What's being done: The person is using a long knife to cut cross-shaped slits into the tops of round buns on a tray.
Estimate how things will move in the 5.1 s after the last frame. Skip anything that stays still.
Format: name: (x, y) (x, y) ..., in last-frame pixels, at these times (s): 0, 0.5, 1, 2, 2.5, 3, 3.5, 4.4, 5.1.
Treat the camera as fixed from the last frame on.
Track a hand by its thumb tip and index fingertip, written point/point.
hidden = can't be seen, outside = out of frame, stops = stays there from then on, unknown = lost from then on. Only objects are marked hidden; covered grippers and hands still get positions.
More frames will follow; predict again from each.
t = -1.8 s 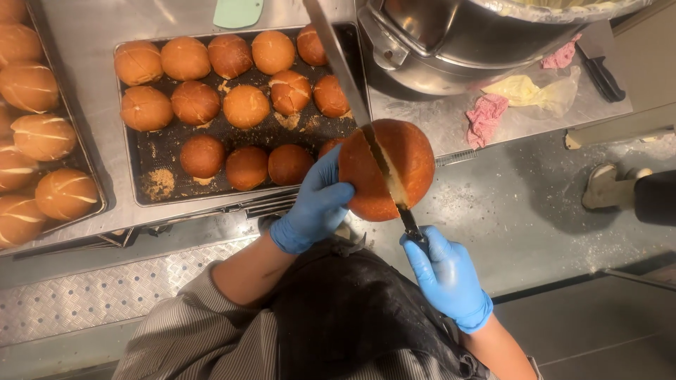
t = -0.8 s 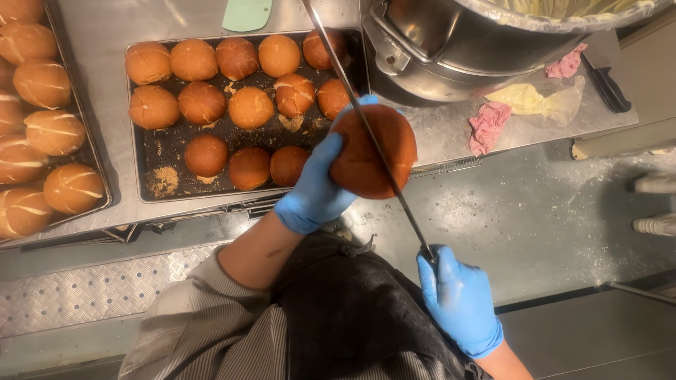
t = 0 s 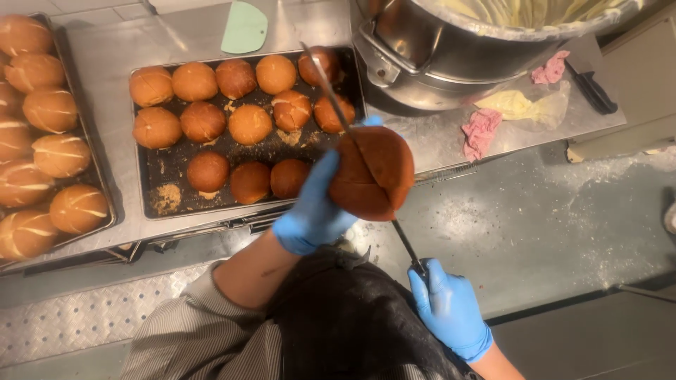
long serrated knife: (367, 169) (357, 139) (430, 141) (382, 136) (395, 139) (407, 134) (407, 138) (378, 160) (377, 145)
round brown bun: (371, 173) (372, 180) (328, 167) (377, 167) (422, 182) (446, 187) (444, 192) (392, 168) (178, 184)
left hand: (337, 148)/(380, 127) (336, 165)/(384, 142) (309, 146)/(355, 127) (345, 160)/(381, 137) (369, 166)/(412, 150) (382, 164)/(425, 158) (375, 167)/(427, 158) (370, 178)/(367, 144) (164, 181)/(157, 174)
right hand: (413, 268)/(421, 262) (411, 264)/(418, 262) (447, 262)/(447, 253) (410, 268)/(412, 259) (412, 272)/(417, 266) (417, 269)/(423, 263) (422, 275)/(425, 268) (419, 262)/(429, 255) (422, 256)/(423, 247)

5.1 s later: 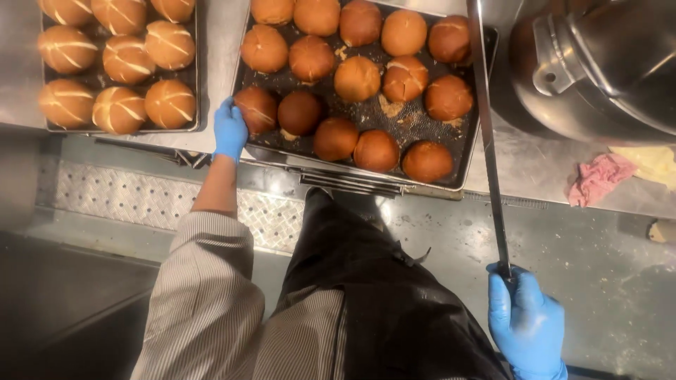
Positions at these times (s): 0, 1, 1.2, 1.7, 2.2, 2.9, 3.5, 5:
long serrated knife: (489, 142) (509, 143) (517, 139) (530, 150) (503, 148) (514, 131) (465, 139) (486, 140)
round brown bun: (255, 110) (268, 105) stops
round brown bun: (299, 112) (329, 104) (416, 124) (515, 168) (523, 157) (539, 191) (488, 196) (506, 158)
left hand: (235, 101)/(230, 91) (286, 79)/(333, 72) (374, 100)/(431, 91) (483, 161)/(524, 134) (499, 164)/(533, 136) (514, 207)/(540, 155) (473, 140)/(519, 162) (466, 127)/(519, 126)
right hand: (493, 275)/(497, 266) (495, 272)/(497, 265) (494, 274)/(496, 264) (491, 284)/(497, 275) (485, 283)/(488, 276) (484, 262)/(492, 257) (494, 273)/(506, 269) (476, 273)/(484, 276)

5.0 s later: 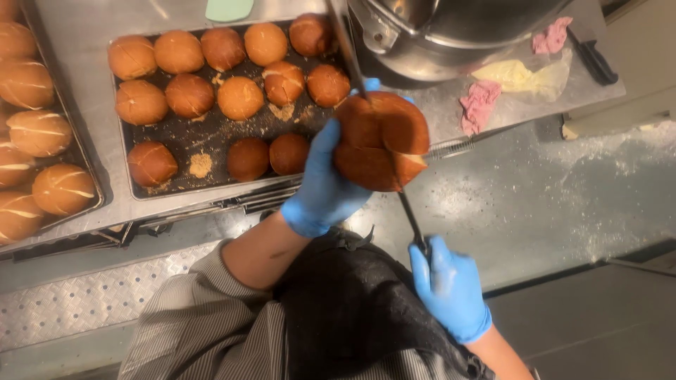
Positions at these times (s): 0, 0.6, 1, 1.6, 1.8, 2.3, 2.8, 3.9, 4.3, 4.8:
long serrated knife: (378, 127) (381, 119) (437, 123) (402, 120) (383, 124) (389, 121) (396, 114) (321, 144) (367, 131) (373, 158)
round brown bun: (380, 141) (389, 161) (347, 138) (400, 159) (384, 128) (401, 142) (417, 164) (278, 150) (201, 161) (200, 162)
round brown bun: (248, 158) (248, 158) (248, 158) (248, 158) (248, 158) (248, 158) (248, 158) (248, 158) (248, 158) (264, 156)
left hand: (335, 127)/(385, 109) (336, 142)/(392, 116) (312, 117)/(368, 99) (364, 150)/(395, 118) (345, 128)/(378, 106) (352, 131)/(390, 115) (370, 152)/(410, 125) (295, 153)/(289, 135) (197, 160)/(193, 149) (262, 161)/(239, 136)
right hand: (414, 248)/(422, 247) (418, 249)/(421, 245) (443, 252)/(441, 245) (414, 247)/(415, 238) (415, 253)/(418, 247) (411, 257)/(413, 253) (413, 242)/(418, 239) (386, 226)/(393, 219) (413, 233)/(420, 228) (411, 242)/(418, 235)

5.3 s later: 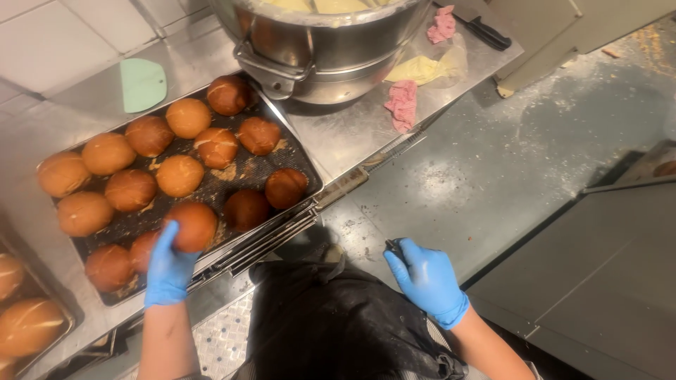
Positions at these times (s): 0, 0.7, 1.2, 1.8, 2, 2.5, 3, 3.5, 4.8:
long serrated knife: (336, 179) (289, 167) (308, 162) (305, 163) (294, 162) (312, 153) (321, 158) (306, 161) (289, 171)
round brown bun: (191, 226) (253, 205) (278, 198) (290, 218) (273, 219) (299, 210) (277, 206) (297, 210) (270, 233)
left hand: (175, 225)/(182, 213) (239, 202)/(276, 138) (274, 205)/(306, 156) (280, 218)/(307, 152) (268, 215)/(297, 144) (303, 228)/(294, 176) (256, 187)/(299, 165) (277, 207)/(312, 173) (241, 209)/(281, 156)
right hand: (386, 256)/(394, 248) (368, 268)/(365, 258) (375, 265)/(376, 260) (370, 269)/(374, 266) (364, 263)/(370, 260) (381, 260)/(381, 258) (384, 262)/(387, 256) (382, 269)/(384, 263) (372, 268)/(379, 264)

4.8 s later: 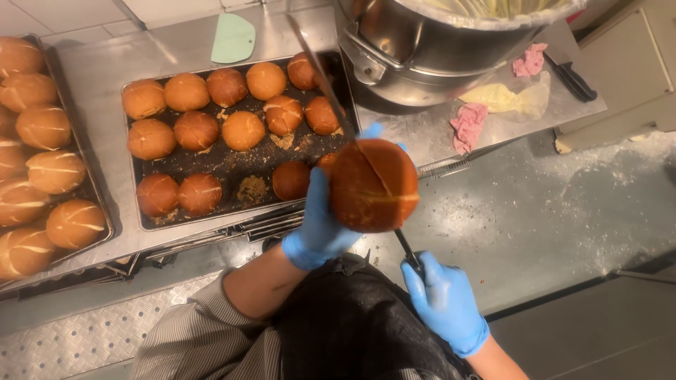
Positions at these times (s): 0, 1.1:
long serrated knife: (357, 148) (397, 134)
round brown bun: (373, 185) (393, 177)
left hand: (320, 162)/(367, 128) (358, 174)/(390, 152)

